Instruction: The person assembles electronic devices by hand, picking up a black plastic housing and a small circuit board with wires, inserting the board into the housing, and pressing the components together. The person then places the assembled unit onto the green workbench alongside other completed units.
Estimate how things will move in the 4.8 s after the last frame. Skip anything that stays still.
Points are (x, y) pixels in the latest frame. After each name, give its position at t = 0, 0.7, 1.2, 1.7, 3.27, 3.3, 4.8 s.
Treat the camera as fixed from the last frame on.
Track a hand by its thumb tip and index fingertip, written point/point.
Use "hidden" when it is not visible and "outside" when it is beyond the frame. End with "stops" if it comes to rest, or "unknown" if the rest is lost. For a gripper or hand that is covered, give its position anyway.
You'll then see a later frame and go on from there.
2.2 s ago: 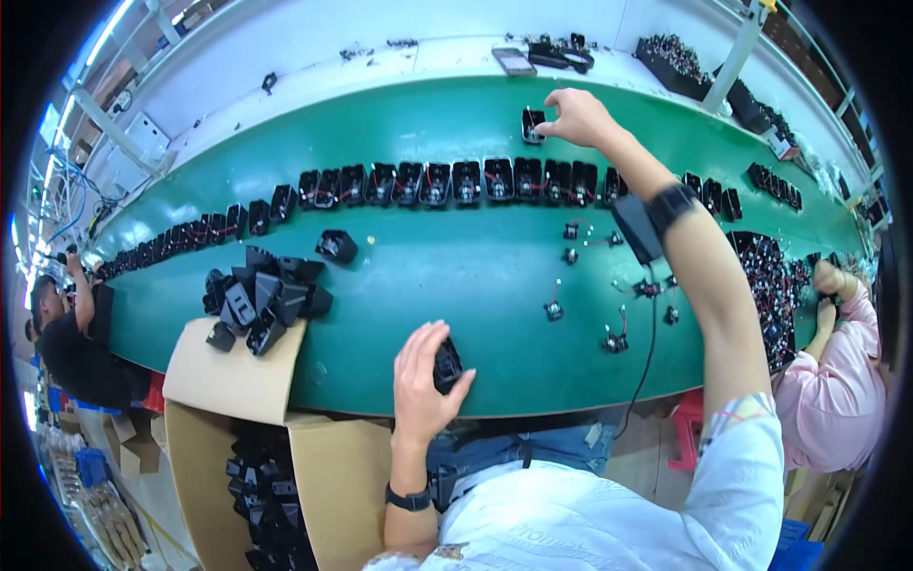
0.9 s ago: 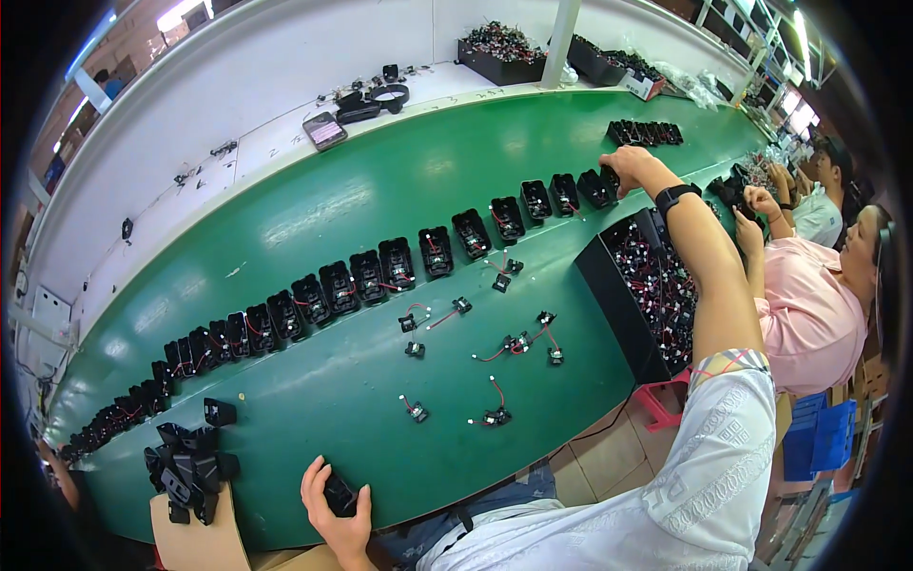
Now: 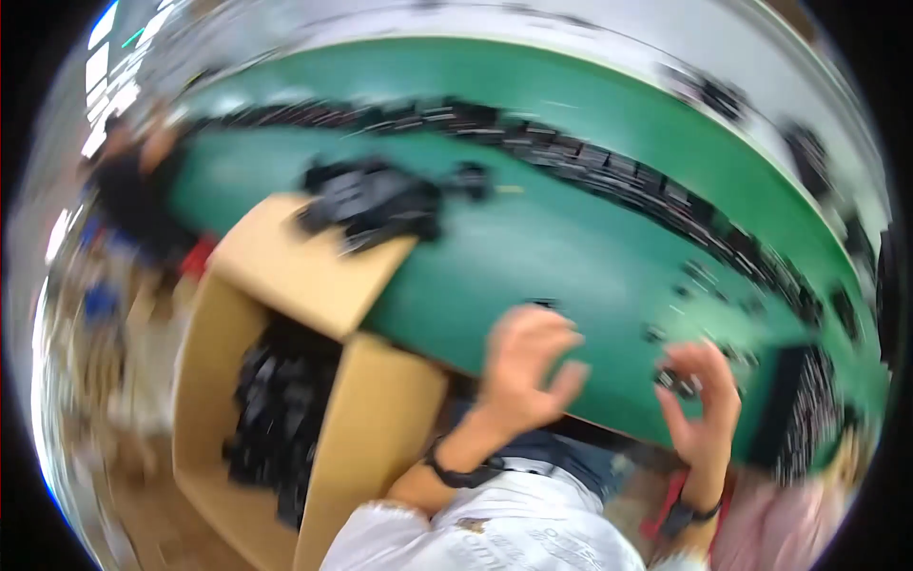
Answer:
black plastic housing: (542, 308) (542, 308) (542, 308) (583, 369) (605, 398) (606, 399) (654, 386)
small circuit board with wires: (678, 381) (623, 390) (632, 380) (625, 385) (612, 423) (610, 424) hidden
left hand: (574, 369)/(568, 333) (623, 367)/(604, 398) (579, 381)/(559, 316) (580, 392)/(589, 346) (567, 342)/(613, 368) (569, 342)/(615, 366) (656, 358)/(649, 387)
right hand: (664, 388)/(694, 330) (624, 399)/(630, 386) (637, 385)/(641, 383) (631, 390)/(636, 387) (621, 429)/(631, 422) (621, 429)/(630, 421) (657, 419)/(649, 405)

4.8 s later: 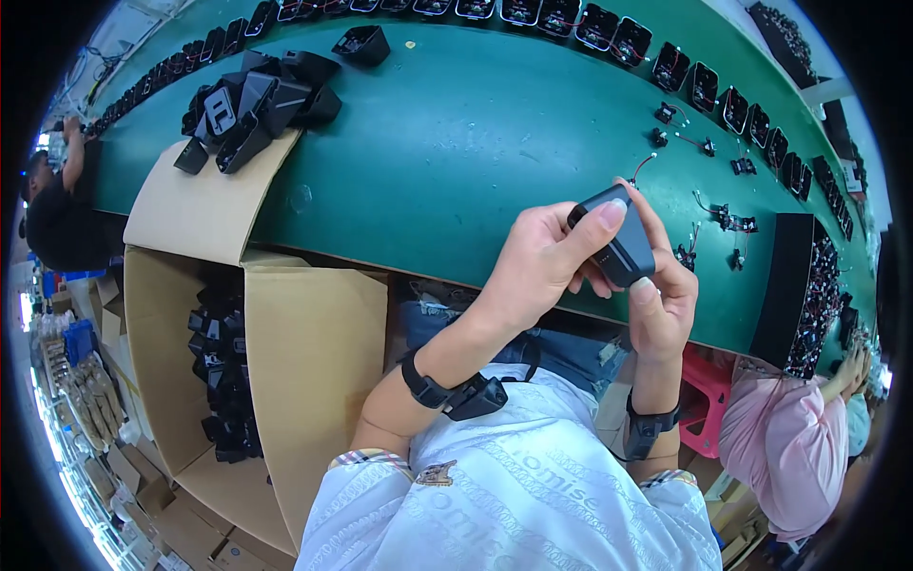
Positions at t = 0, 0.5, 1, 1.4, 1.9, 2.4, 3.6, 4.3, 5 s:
black plastic housing: (613, 237) (643, 241) (856, 203) (808, 194) (807, 191) (802, 189) (803, 181) stops
black plastic housing: (361, 46) (361, 46) (361, 46) (361, 46) (361, 46) (361, 46) (361, 46) (523, 123) (629, 210)
small circuit board with wires: (632, 189) (632, 189) (632, 189) (632, 189) (632, 189) (632, 189) (632, 189) (627, 216) (622, 232)
left hand: (611, 201)/(611, 245) (640, 208)/(639, 261) (515, 177)/(516, 198) (504, 175)/(505, 197) (518, 177)/(517, 194) (525, 183)/(520, 200) (559, 175)/(549, 179) (522, 150)/(518, 105) (572, 255)/(579, 153)
right hand: (630, 288)/(616, 269) (679, 284)/(640, 248) (841, 226)/(847, 220) (802, 216)/(806, 204) (809, 205)/(819, 192) (800, 227)/(800, 191) (708, 244)/(707, 203) (624, 222)/(629, 214) (626, 238)/(629, 229)

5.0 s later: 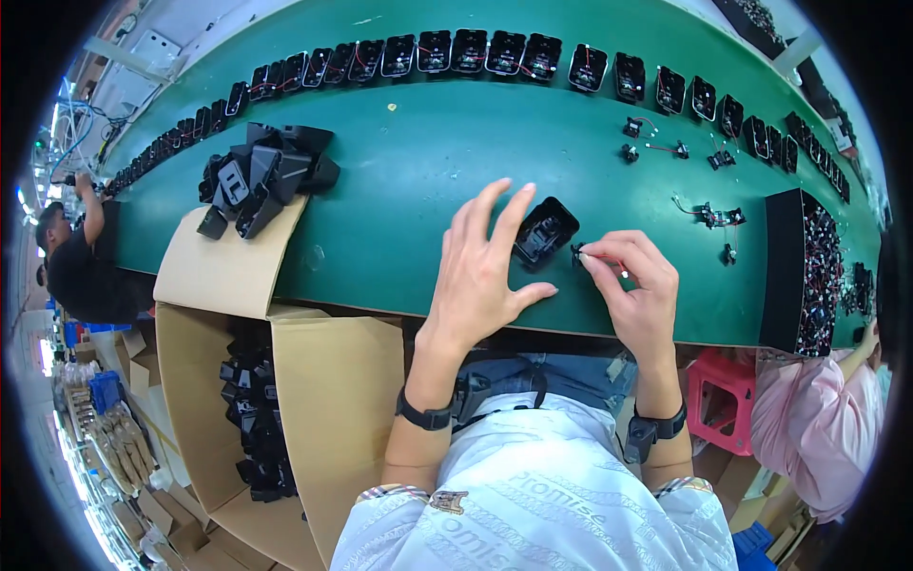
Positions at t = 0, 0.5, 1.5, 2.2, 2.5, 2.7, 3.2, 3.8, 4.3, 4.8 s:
black plastic housing: (544, 233) (544, 233) (544, 233) (556, 257) (555, 260) (569, 268) (600, 302) (608, 293) (820, 148) (797, 159)
small circuit board with wires: (579, 254) (587, 266) (580, 281) (559, 278) (558, 288) (568, 287) hidden hidden hidden hidden
left hand: (545, 283)/(528, 187) (567, 288)/(559, 205) (567, 298)/(572, 253) (560, 296)/(576, 210) (568, 300)/(566, 202) (571, 317)/(570, 218) (609, 334)/(637, 241) (632, 326)/(613, 247) (561, 255)/(557, 217) (545, 250)/(549, 230)
right hand: (592, 258)/(593, 249) (595, 268)/(597, 265) (592, 289)/(596, 280) (576, 283)/(579, 274) (575, 290)/(580, 283) (577, 291)/(581, 283) (591, 319)/(598, 304) (649, 325)/(610, 276) (808, 186)/(818, 179) (784, 181)/(795, 164)

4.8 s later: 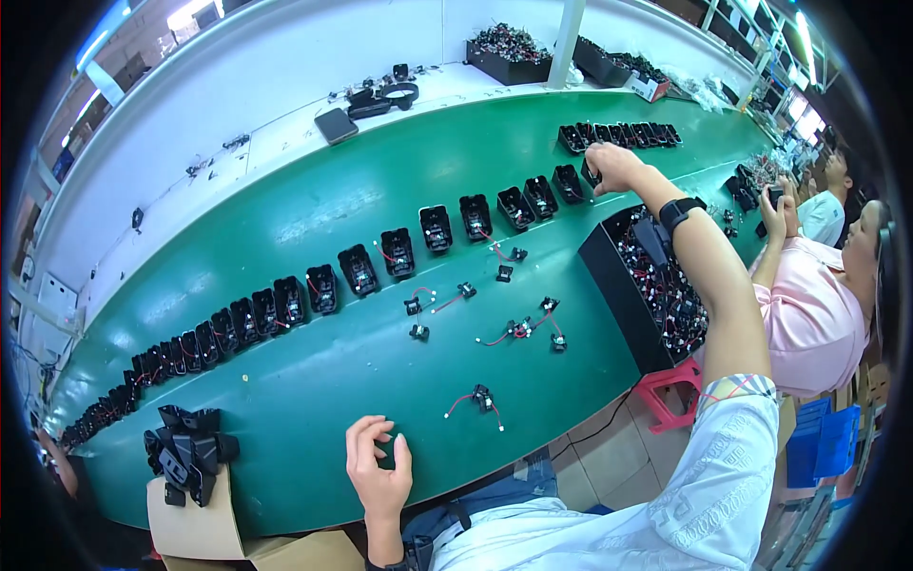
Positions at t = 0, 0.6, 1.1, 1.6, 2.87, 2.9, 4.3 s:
black plastic housing: (593, 173) hidden hidden (578, 183) stops
black plastic housing: hidden hidden (207, 424) (357, 408) (385, 361) (387, 362) (390, 390)
small circuit board with wires: (481, 395) (481, 395) (487, 407) (431, 392) (400, 330) (400, 331) (400, 347)
small circuit board with wires: (485, 404) (485, 404) (461, 400) (439, 395) hidden hidden hidden
left hand: (397, 439)/(389, 426) (403, 431)/(395, 421) (249, 434)/(221, 426) (384, 431)/(375, 419) (387, 384)/(377, 327) (390, 384)/(376, 326) (396, 351)/(410, 362)
right hand: (598, 195)/(599, 171) (567, 186)/(561, 161) (507, 412)/(488, 395) (449, 394)/(435, 383) (409, 334)/(398, 277) (408, 335)/(398, 277) (415, 355)/(403, 325)

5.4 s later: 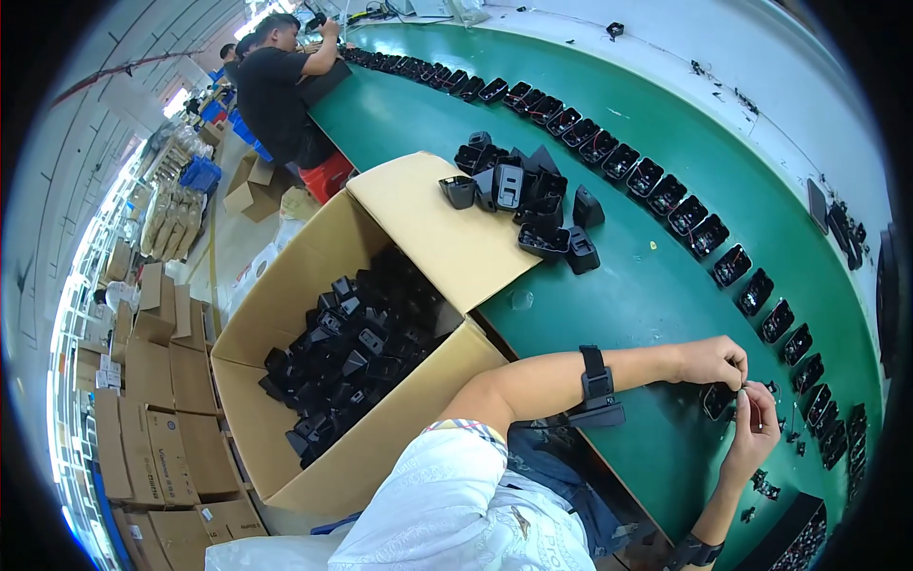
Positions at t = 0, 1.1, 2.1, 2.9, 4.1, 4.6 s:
black plastic housing: (716, 398) (723, 384) (717, 394) (724, 395) (767, 405) hidden
small circuit board with wires: (743, 387) (714, 401) (711, 404) (715, 401) hidden hidden
left hand: (734, 389)/(738, 388) (752, 333)/(741, 371) (755, 350)/(731, 382) (755, 341)/(748, 371) (764, 400)/(768, 379) (735, 380)/(743, 365)
right hand: (745, 398)/(747, 392) (718, 410)/(726, 406) (715, 414)/(724, 411) (706, 421)/(720, 404) (776, 429)/(768, 396) (839, 477)/(847, 470)

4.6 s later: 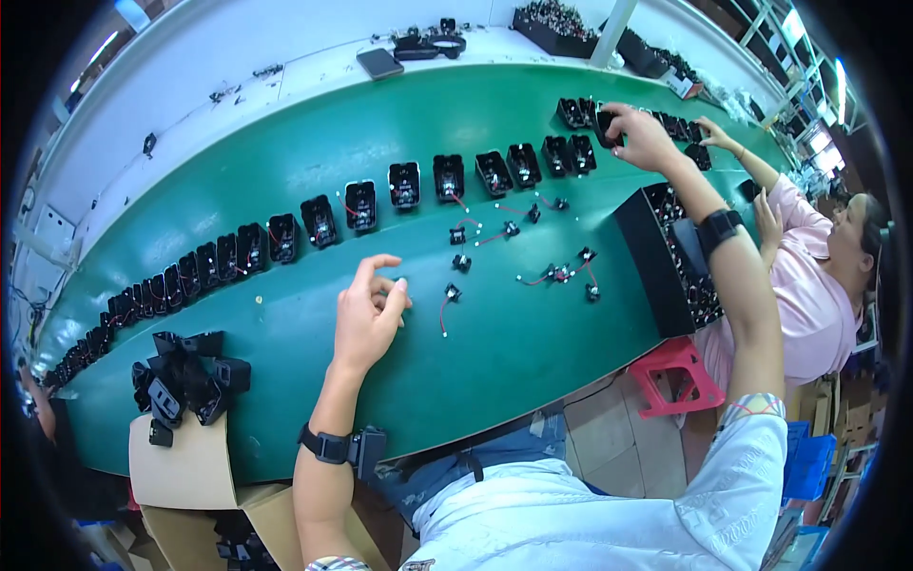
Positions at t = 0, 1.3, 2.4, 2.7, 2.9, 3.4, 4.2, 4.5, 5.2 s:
black plastic housing: (609, 128) hidden hidden hidden hidden hidden (597, 155) stops
black plastic housing: hidden hidden hidden hidden hidden (400, 261) (421, 290) (415, 295) (427, 274)
small circuit board with wires: (461, 263) hidden hidden (460, 253) (453, 252) (464, 262) (440, 266) (439, 265) (451, 278)
left hand: (401, 284)/(395, 265) (407, 270)/(400, 256) (372, 317)/(333, 296) (393, 288)/(360, 261) (399, 279)/(377, 246) (390, 243)/(403, 240) (421, 282)/(428, 254) (415, 286)/(424, 256) (448, 304)/(425, 229)
right hand: (615, 154)/(614, 142) (484, 239)/(471, 219) (455, 261)/(436, 256) (448, 259)/(433, 243) (448, 259)/(432, 249) (466, 262)/(450, 260) (454, 271)/(445, 257) (448, 270)/(449, 257) (465, 274)/(461, 269)

